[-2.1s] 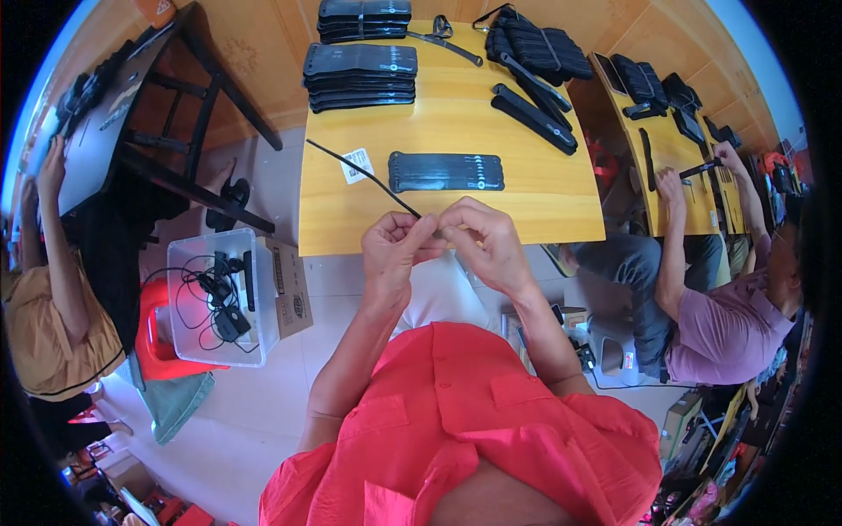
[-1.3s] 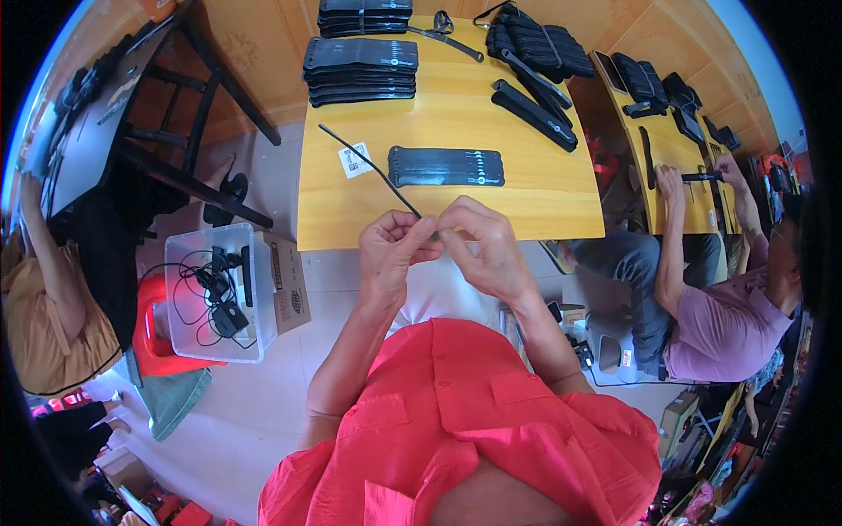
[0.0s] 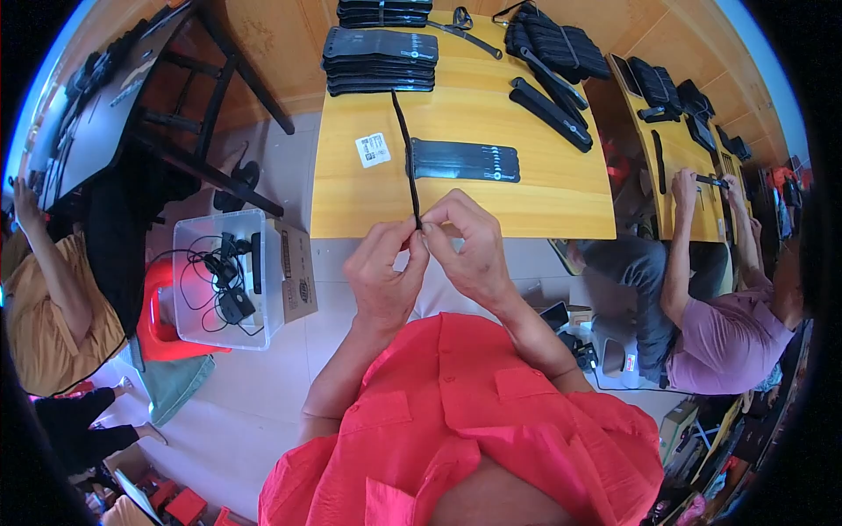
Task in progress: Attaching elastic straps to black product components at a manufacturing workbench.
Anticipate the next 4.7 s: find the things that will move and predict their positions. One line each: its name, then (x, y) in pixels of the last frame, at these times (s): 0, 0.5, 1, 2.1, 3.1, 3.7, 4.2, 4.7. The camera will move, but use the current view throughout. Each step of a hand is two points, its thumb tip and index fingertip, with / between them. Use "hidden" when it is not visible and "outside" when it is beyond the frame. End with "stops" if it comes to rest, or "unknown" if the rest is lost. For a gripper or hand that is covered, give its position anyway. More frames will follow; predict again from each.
black hook-and-loop strap with white logo: (410, 160) (417, 155) (439, 156) (421, 207) (572, 252) (556, 248) (484, 252) (458, 190)
black hook-and-loop strap with white logo: (409, 160) (416, 155) (437, 156) (417, 206) (305, 143) (366, 167) stops
left hand: (417, 235)/(415, 220) (417, 229)/(415, 217) (423, 221)/(417, 218) (438, 221)/(438, 256) (286, 188)/(308, 194) (343, 218)/(342, 244) (455, 266)/(453, 271) (410, 189)/(406, 190)
right hand: (428, 226)/(429, 222) (432, 223)/(432, 221) (437, 221)/(440, 216) (456, 210)/(454, 230) (614, 221)/(613, 238) (588, 243)/(584, 240) (541, 245)/(534, 237) (518, 192)/(519, 192)

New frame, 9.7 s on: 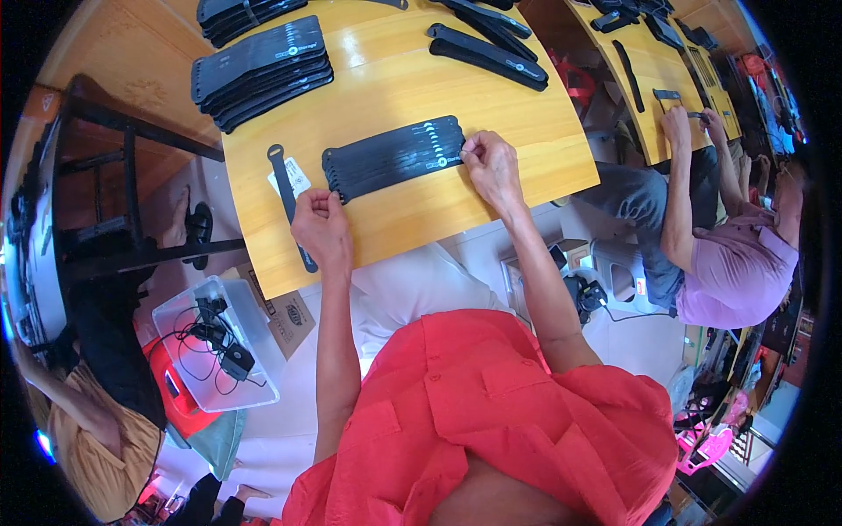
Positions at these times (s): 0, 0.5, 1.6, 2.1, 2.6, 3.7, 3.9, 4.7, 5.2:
black hook-and-loop strap with white logo: (288, 201) (288, 201) (288, 201) (286, 199) (309, 223) (400, 191) (400, 180) stops
left hand: (332, 194)/(327, 195) (352, 211)/(330, 187) (356, 213)/(302, 186) (286, 235)/(272, 233) (334, 251)/(326, 244) (333, 213)/(338, 210) (333, 201)/(334, 198) unknown

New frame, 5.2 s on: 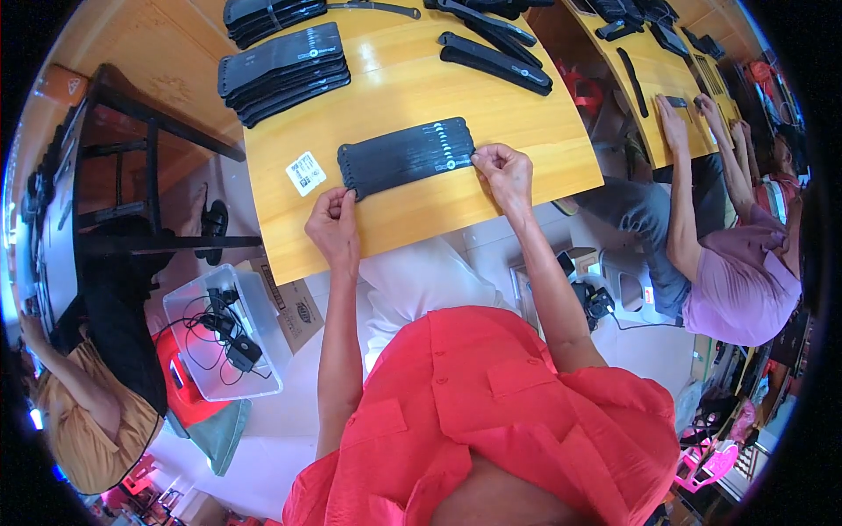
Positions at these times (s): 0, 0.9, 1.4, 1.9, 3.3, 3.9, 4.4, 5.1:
left hand: (349, 193)/(347, 192) (349, 190)/(346, 193) (349, 189)/(346, 191) (348, 190)/(345, 192) (322, 183)/(320, 188) (419, 168)/(374, 129) (405, 162)/(364, 129) (349, 137)/(334, 155)
right hand: (474, 156)/(476, 156) (475, 154)/(477, 157) (475, 156)/(476, 157) (475, 157)/(476, 158) (490, 148)/(493, 150) (392, 147)/(402, 111) (432, 133)/(442, 100) (456, 116)/(461, 110)

